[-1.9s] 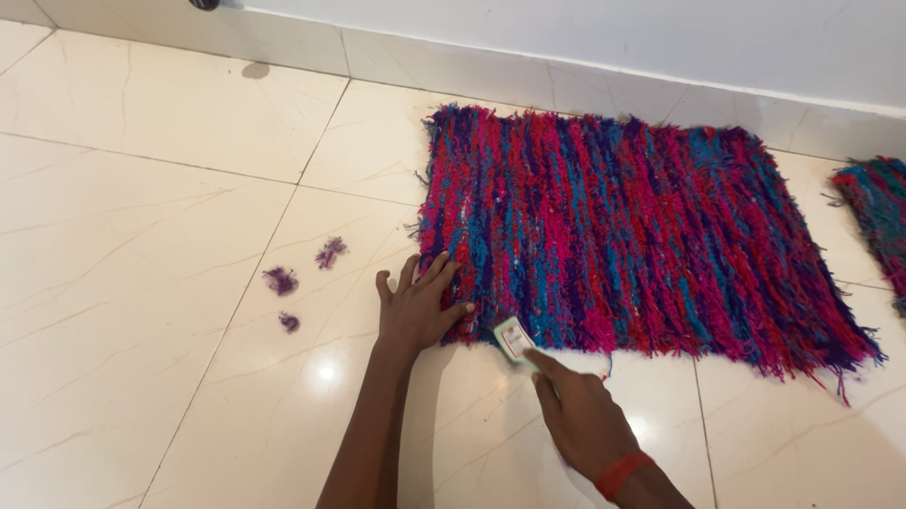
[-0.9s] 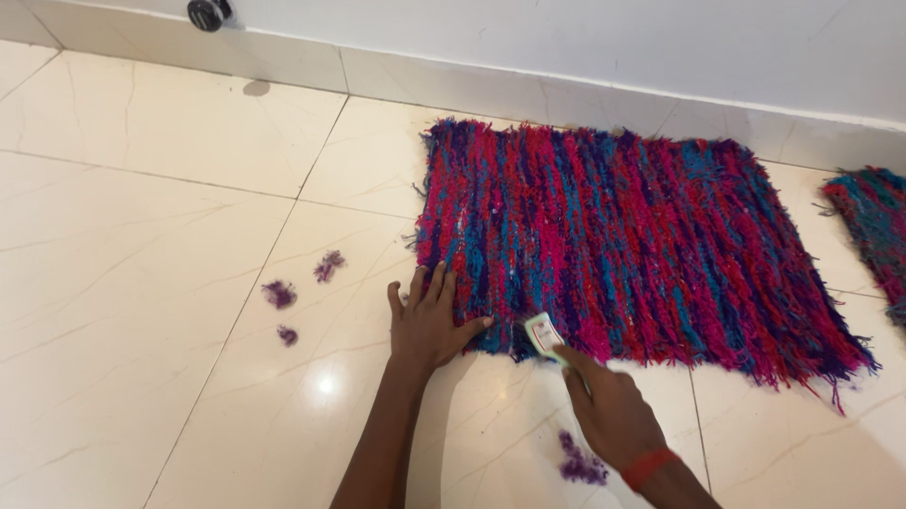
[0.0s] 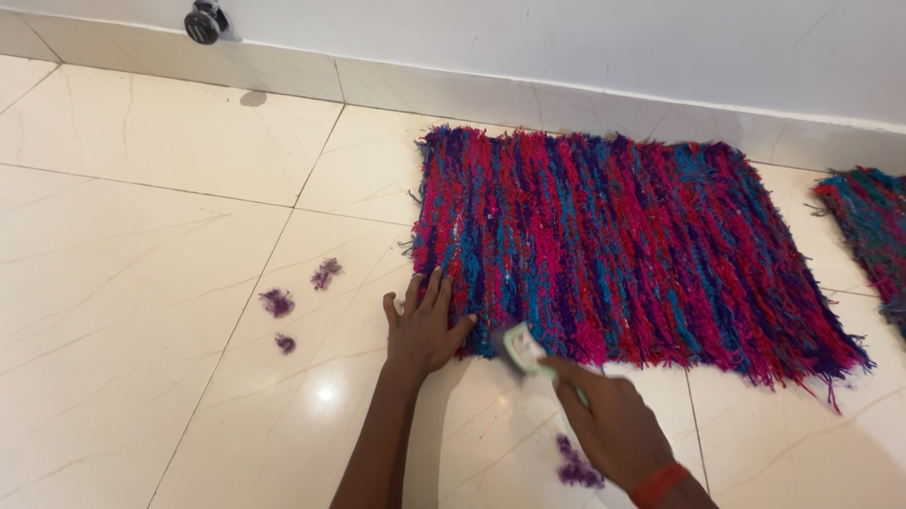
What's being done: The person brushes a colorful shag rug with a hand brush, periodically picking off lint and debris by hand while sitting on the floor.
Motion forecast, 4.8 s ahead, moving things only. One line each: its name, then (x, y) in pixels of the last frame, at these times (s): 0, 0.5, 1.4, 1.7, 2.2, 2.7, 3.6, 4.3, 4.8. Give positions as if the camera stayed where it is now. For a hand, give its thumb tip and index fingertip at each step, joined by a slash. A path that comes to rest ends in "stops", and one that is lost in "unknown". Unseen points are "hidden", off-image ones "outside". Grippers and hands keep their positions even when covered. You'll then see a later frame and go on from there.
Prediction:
pale green hand brush: (529, 353) (510, 401) (516, 335) (544, 349) (557, 375) (537, 376) (586, 297) (586, 317) (599, 294)
left hand: (471, 317)/(444, 277) (454, 312)/(448, 276) (468, 315)/(445, 276) (472, 318)/(444, 278) (499, 334)/(474, 283) (483, 323)/(473, 283) (495, 329)/(473, 283) stops
right hand: (558, 383)/(548, 362) (539, 417)/(518, 395) (537, 364)/(527, 343) (576, 375)/(561, 351) (588, 394)/(567, 371) (577, 404)/(560, 389) (611, 322)/(600, 308) (608, 342)/(597, 326) (618, 315)/(608, 295)

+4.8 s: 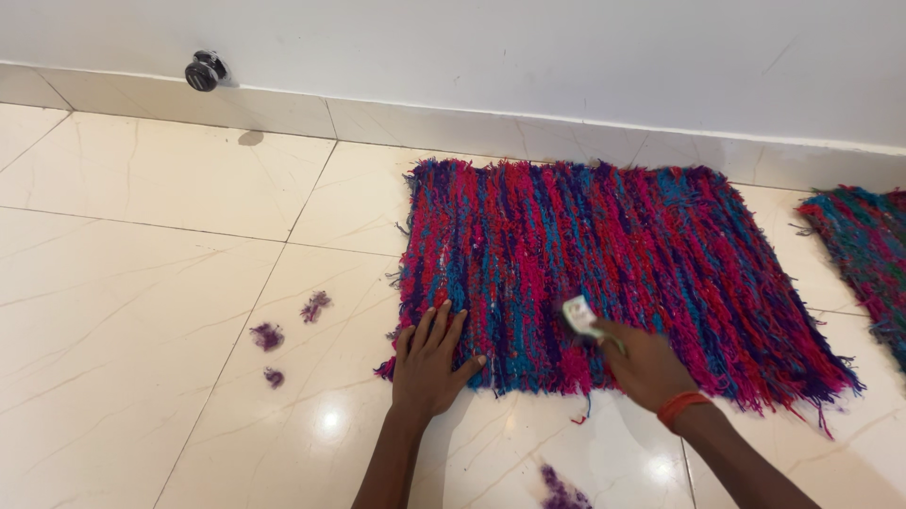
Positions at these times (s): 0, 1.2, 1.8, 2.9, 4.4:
pale green hand brush: (585, 321) (642, 340) (658, 381) (781, 335) (736, 366)
pink, purple and blue shag rug: (602, 280) (602, 280) (602, 280) (611, 249) (613, 274)
left hand: (483, 356)/(461, 310) (482, 356)/(457, 309) (483, 353)/(458, 307) (590, 307)/(572, 297) (507, 360)/(488, 343)
right hand: (603, 342)/(594, 322) (673, 359)/(661, 341) (692, 402)/(674, 385) (822, 378)/(798, 354) (768, 407)/(758, 385)

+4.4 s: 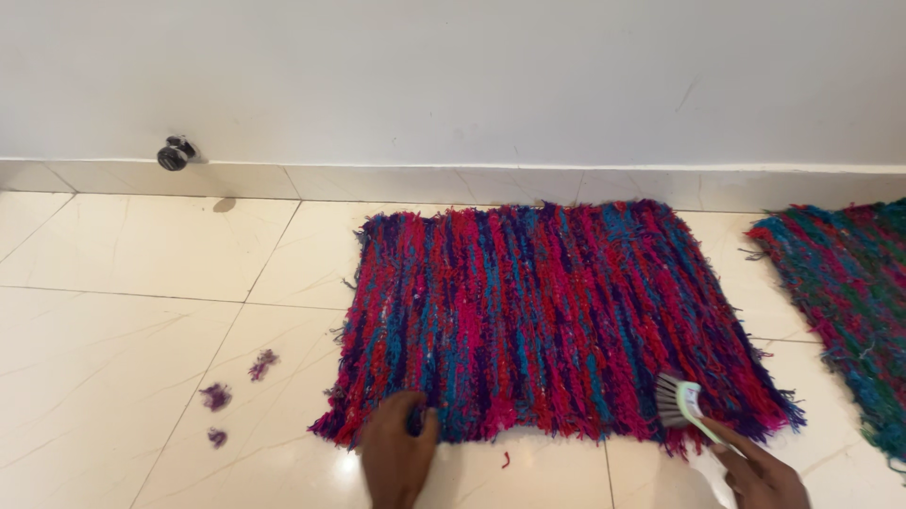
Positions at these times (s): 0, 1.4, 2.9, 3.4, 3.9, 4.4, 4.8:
pale green hand brush: (687, 406) (737, 379) (747, 387) (767, 403) (716, 430) (782, 414) (797, 490)
left hand: (431, 413)/(418, 396) (553, 409)/(511, 360) (619, 425)/(570, 367) (623, 425)/(572, 366) (670, 457)/(660, 402) (709, 463)/(687, 395) (700, 452)/(682, 388)
right hand: (718, 450)/(711, 426) (764, 414)/(757, 388) (778, 403)/(764, 394) (799, 437)/(784, 416) (755, 472)/(741, 443) (816, 451)/(803, 425) outside/(824, 493)

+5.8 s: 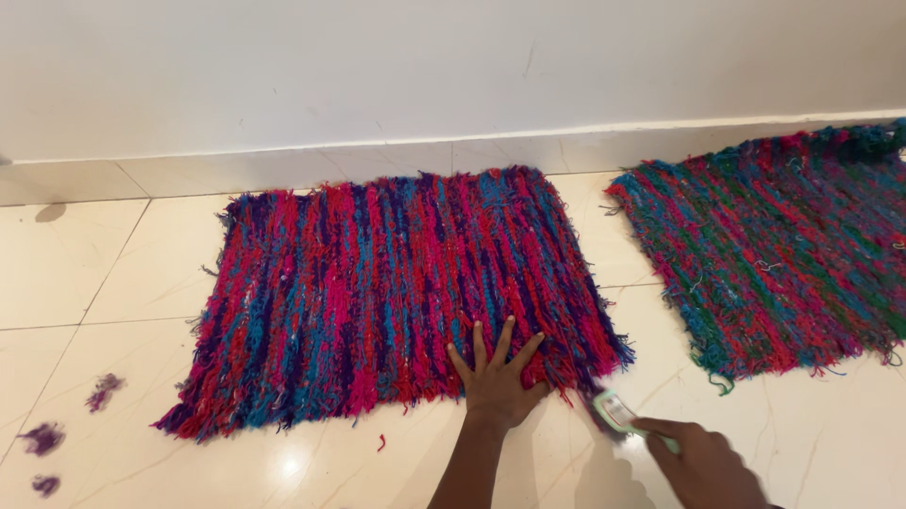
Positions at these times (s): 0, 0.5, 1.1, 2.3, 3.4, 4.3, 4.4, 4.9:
pale green hand brush: (619, 416) (642, 416) (657, 412) (562, 363) (435, 433) (454, 454) (455, 450) (460, 444)
left hand: (554, 391)/(539, 336) (551, 390)/(537, 335) (548, 395)/(533, 336) (444, 367)/(435, 342) (400, 426)/(406, 423) (410, 462)/(419, 447) (405, 448)/(412, 431) (429, 456)/(430, 435)
right hand: (650, 435)/(638, 416) (678, 434)/(666, 420) (693, 430)/(680, 411) (608, 417)/(594, 393) (444, 446)/(452, 465) (458, 460)/(472, 488) (465, 461)/(478, 485) (462, 465)/(470, 471)

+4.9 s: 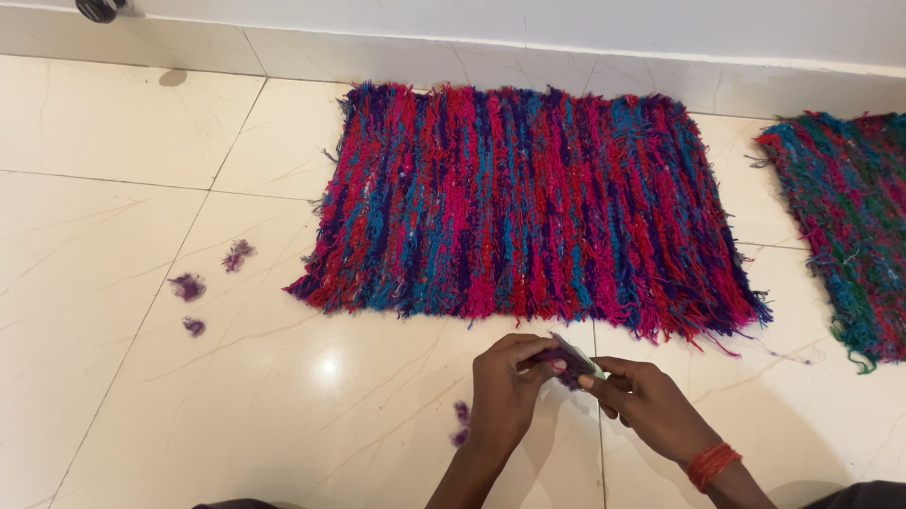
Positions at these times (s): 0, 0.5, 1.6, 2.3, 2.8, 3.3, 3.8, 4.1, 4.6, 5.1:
pale green hand brush: (576, 361) (570, 363) (579, 363) (579, 356) (590, 345) (580, 342) (582, 336) (585, 334) (584, 334) (620, 326)
small purple lint tuft: hidden hidden hidden (535, 353) (533, 352) (533, 354) (540, 358) (530, 353) (541, 349) (488, 343)
left hand: (558, 364)/(560, 344) (531, 349)/(535, 347) (552, 374)/(569, 358) (556, 358)/(555, 341) (559, 353)/(562, 354) (551, 351)/(554, 347) (545, 356)/(552, 350) (549, 349)/(555, 347) (560, 352)/(563, 349) (509, 345)/(510, 344)
right hand: (581, 379)/(579, 387) (575, 384)/(574, 373) (580, 383)/(574, 382) (581, 378)/(578, 367) (590, 365)/(590, 350) (587, 367)/(590, 342) (587, 362)/(593, 335) (592, 363)/(598, 333) (593, 363)/(596, 330) (622, 355)/(635, 325)

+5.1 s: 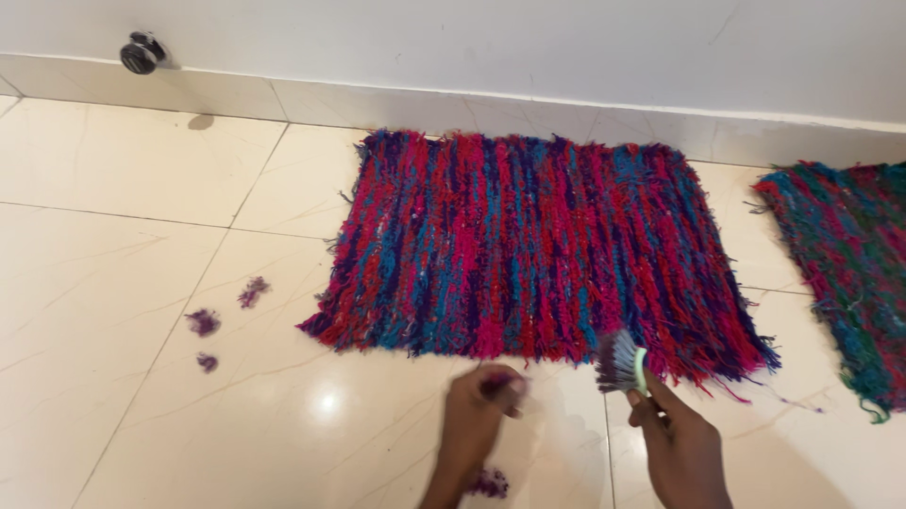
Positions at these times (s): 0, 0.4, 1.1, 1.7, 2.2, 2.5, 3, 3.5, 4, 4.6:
pale green hand brush: (630, 368) (619, 380) (564, 357) (539, 342) (566, 350) (565, 352) (522, 360) (526, 393) (504, 339) (443, 322)
large purple lint clump: (488, 484) (488, 484) (488, 484) (488, 484) (250, 325) (212, 326) stops
small purple lint tuft: (500, 383) (245, 308) (244, 327) (236, 328) stops
left hand: (519, 385)/(520, 384) (259, 320)/(248, 303) (231, 320)/(232, 311) (481, 463)/(476, 424) (254, 318)/(257, 306) (179, 292)/(161, 273) (492, 344)/(494, 327) (495, 360)/(506, 356) (373, 312)/(384, 314) (408, 315)/(408, 311)
right hand: (632, 397)/(644, 367) (623, 410)/(633, 381) (574, 392)/(578, 357) (552, 381)/(554, 348) (575, 383)/(579, 353) (574, 386)/(576, 356) (535, 381)/(527, 363) (546, 411)/(529, 400) (523, 361)/(517, 330) (454, 338)/(457, 335)

